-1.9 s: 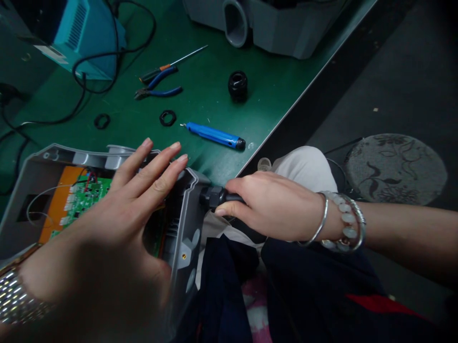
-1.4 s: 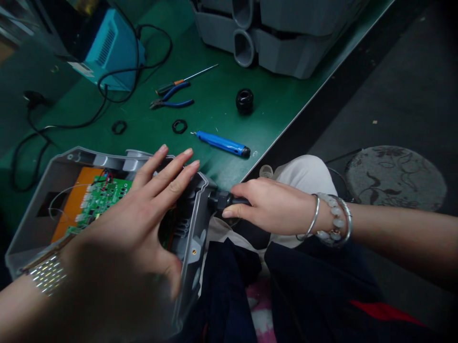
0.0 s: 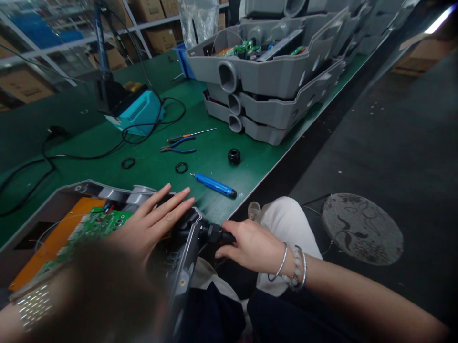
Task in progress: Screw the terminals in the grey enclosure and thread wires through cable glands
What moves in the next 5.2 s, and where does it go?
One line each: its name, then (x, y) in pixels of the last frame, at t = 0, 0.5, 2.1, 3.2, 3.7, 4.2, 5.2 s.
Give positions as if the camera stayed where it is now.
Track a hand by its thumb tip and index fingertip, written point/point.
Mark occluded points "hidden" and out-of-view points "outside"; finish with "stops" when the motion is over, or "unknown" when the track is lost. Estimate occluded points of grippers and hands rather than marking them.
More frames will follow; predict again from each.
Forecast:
grey enclosure with green circuit board: (100, 236) (83, 260) (12, 282) stops
black cable with gland and coloured wires: (214, 233) (217, 237) (256, 243) (110, 303) outside outside (100, 332)
black cable gland: (234, 156) (234, 156) (234, 156) (234, 156) (234, 156) (234, 156) (140, 273)
left hand: (184, 282)/(196, 201) (195, 278)/(194, 210) outside outside/(207, 337) outside outside outside
right hand: (216, 255)/(227, 243) (216, 257)/(226, 245) (259, 261)/(255, 257) outside unknown

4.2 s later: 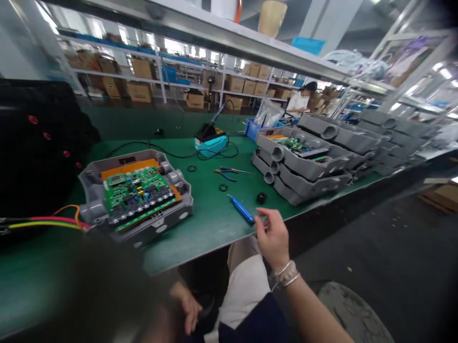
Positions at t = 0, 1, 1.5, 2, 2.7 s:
black cable with gland and coloured wires: (89, 229) (161, 252) (165, 248) (166, 249) (165, 254)
black cable gland: (262, 198) (194, 232) (183, 236) (184, 240) (184, 241)
left hand: (167, 316)/(186, 317) (174, 297)/(191, 291) (172, 298)/(191, 294) (172, 297)/(192, 292) (173, 300)/(192, 296)
right hand: (257, 219)/(256, 210) (191, 234)/(189, 229) (180, 234)/(173, 234) (183, 241)/(176, 239) (184, 244)/(175, 239)

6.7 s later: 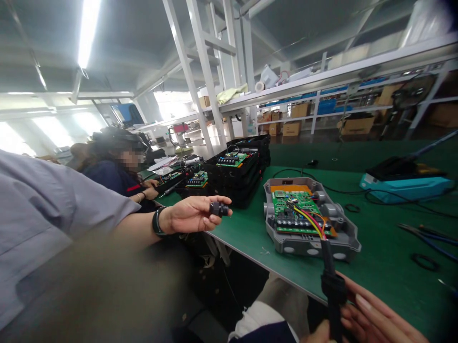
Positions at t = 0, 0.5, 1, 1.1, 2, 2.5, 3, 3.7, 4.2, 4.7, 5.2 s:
black cable with gland and coloured wires: (333, 285) (349, 284) (345, 281) (344, 282) (362, 285) (383, 299) (386, 312) outside (309, 301) (279, 302) (259, 269)

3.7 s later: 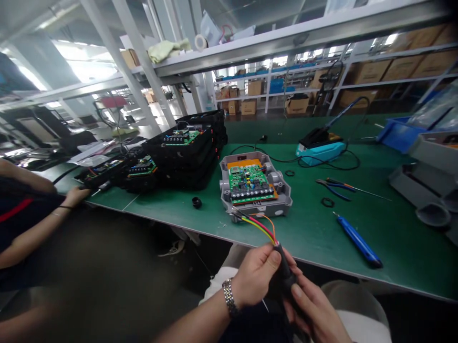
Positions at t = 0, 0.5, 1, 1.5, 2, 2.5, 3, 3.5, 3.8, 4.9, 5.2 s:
black cable with gland and coloured wires: (288, 281) (247, 262) (230, 268) (211, 247) (211, 247) (211, 247) hidden hidden hidden hidden hidden
black cable gland: (197, 203) (197, 203) (197, 203) (197, 203) (197, 203) (197, 200) (261, 228) (272, 231) (273, 233) (270, 233) (275, 233)
black lock nut: (328, 202) (328, 202) (328, 202) (328, 202) (329, 203) (320, 204) (304, 207) (286, 220) (282, 227) (280, 232) (286, 226)
left hand: (281, 254)/(297, 263) (227, 244)/(236, 251) (204, 241)/(211, 244) (211, 255)/(205, 257) (199, 208)/(192, 195) (203, 201)/(198, 196) (264, 236)/(263, 217) (279, 242)/(272, 226) (280, 244)/(275, 228) stops
right hand: (292, 284)/(275, 265) (250, 276)/(243, 259) unknown

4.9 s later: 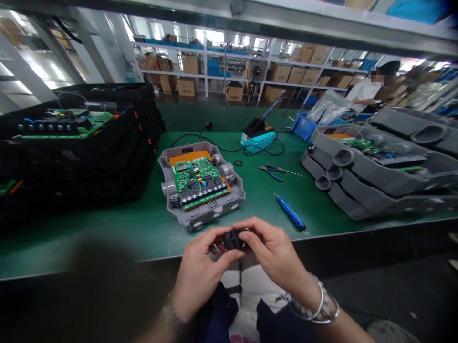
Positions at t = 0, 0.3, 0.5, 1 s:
black lock nut: (242, 238) (247, 230) (246, 232) (249, 236)
right hand: (240, 233)/(233, 231) (247, 220)/(240, 219) (251, 221)/(237, 225) (246, 247)/(242, 227)

